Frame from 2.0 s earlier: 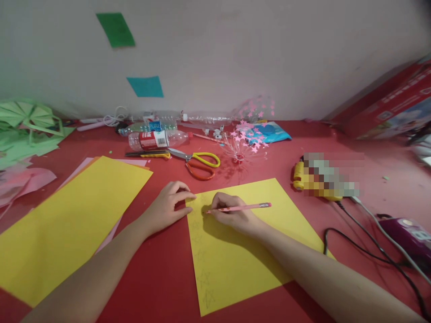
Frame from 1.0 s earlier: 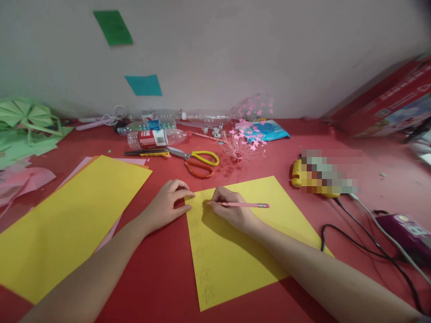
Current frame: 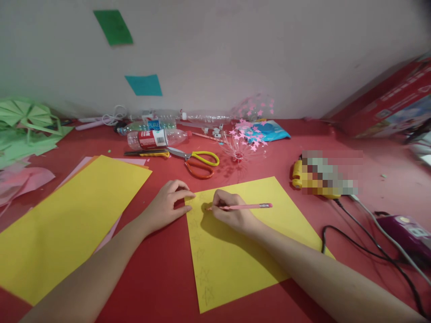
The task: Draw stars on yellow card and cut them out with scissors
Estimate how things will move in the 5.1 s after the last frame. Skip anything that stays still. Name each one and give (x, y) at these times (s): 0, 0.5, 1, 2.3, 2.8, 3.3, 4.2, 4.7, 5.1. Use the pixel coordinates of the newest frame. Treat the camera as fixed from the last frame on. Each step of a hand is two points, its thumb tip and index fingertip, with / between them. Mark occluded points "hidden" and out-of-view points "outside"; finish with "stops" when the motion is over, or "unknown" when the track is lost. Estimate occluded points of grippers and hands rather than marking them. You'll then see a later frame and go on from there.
pink pencil: (240, 207) (234, 213) (237, 212) (237, 220) (250, 202) (242, 212) (241, 217) (241, 216) (244, 217)
right hand: (215, 209)/(220, 210) (209, 210)/(212, 213) (215, 208)/(218, 211) (213, 215)/(216, 218) (218, 198)/(222, 204) (216, 216)/(216, 216) (216, 218)/(218, 218) (216, 214)/(220, 216) (218, 219)/(222, 219)

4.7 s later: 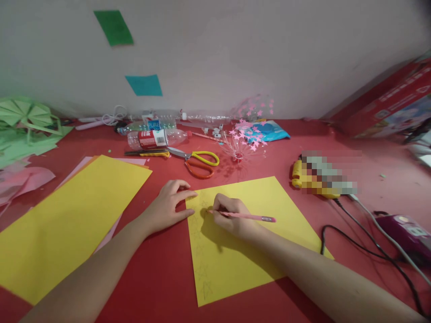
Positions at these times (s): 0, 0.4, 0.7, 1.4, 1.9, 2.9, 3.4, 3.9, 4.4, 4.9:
pink pencil: (241, 215) (245, 216) (245, 216) (238, 222) (244, 220) (244, 226) (242, 228) (252, 216) (240, 223) (237, 221)
yellow card with drawn stars: (249, 237) (249, 237) (249, 237) (249, 237) (249, 237) (249, 237) (249, 237) (240, 223) stops
left hand: (194, 210)/(198, 196) (194, 211)/(197, 197) (194, 210)/(196, 197) (194, 210)/(197, 197) (195, 211)/(196, 197) (194, 210)/(196, 197) (194, 210)/(197, 197) (187, 200)/(193, 190) (194, 213)/(198, 195) (194, 213)/(198, 195)
right hand: (216, 214)/(220, 215) (219, 219)/(222, 218) (219, 219)/(222, 219) (211, 218)/(215, 221) (217, 215)/(221, 218) (217, 221)/(220, 224) (217, 224)/(216, 227) (217, 214)/(219, 213) (213, 223)/(214, 225) (211, 219)/(214, 222)

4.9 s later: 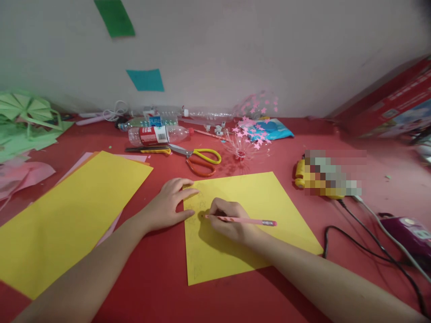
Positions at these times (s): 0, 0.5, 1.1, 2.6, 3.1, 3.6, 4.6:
pink pencil: (239, 220) (240, 220) (243, 221) (242, 227) (241, 235) (242, 238) (239, 225)
right hand: (212, 218)/(215, 220) (213, 213)/(216, 217) (217, 223)/(219, 222) (213, 215)/(219, 220) (212, 224)/(216, 228) (214, 227)/(212, 231) (212, 222)/(215, 226)

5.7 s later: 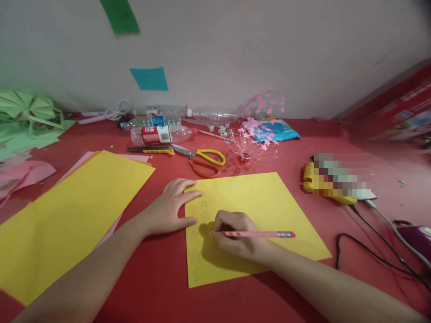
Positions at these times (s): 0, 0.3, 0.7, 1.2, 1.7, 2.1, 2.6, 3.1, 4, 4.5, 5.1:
pink pencil: (251, 234) (251, 235) (252, 234) (252, 233) (255, 233) (255, 232) (250, 239) (250, 244) (256, 246) (253, 253) (265, 235)
right hand: (221, 237)/(222, 239) (220, 238)/(222, 240) (218, 232)/(222, 234) (221, 229)/(225, 230) (224, 236)/(227, 236) (225, 235)/(228, 236) (219, 234)/(220, 237) (219, 234)/(219, 237) (226, 236)/(227, 237) (222, 243)/(221, 246) (221, 227)/(224, 227)

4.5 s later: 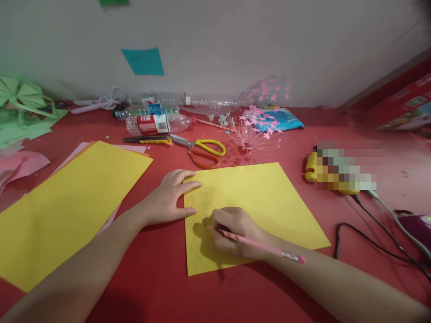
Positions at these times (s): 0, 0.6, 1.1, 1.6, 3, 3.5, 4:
pink pencil: (253, 242) (265, 225) (252, 218) (247, 206) (256, 242) (259, 243) (263, 244)
left hand: (196, 210)/(202, 186) (193, 206)/(199, 184) (200, 222)/(206, 191) (198, 220)/(205, 190) (200, 225)/(205, 191) stops
right hand: (221, 233)/(220, 236) (220, 217)/(223, 217) (219, 223)/(218, 222) (216, 214)/(217, 213) (222, 236)/(222, 239) (224, 238)/(225, 238) (225, 243)/(228, 244)

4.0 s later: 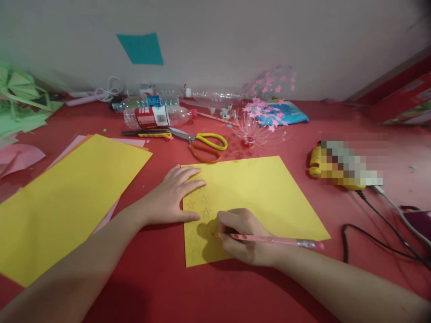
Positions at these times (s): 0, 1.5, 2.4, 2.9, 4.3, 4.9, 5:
pink pencil: (266, 240) (265, 245) (263, 254) (262, 254) (265, 258) (270, 263) (271, 262)
right hand: (227, 239)/(230, 239) (226, 236)/(230, 237) (221, 242)/(227, 246) (220, 243)/(224, 248) (221, 246)/(226, 249) (227, 253)/(228, 254) (229, 255)/(230, 254)

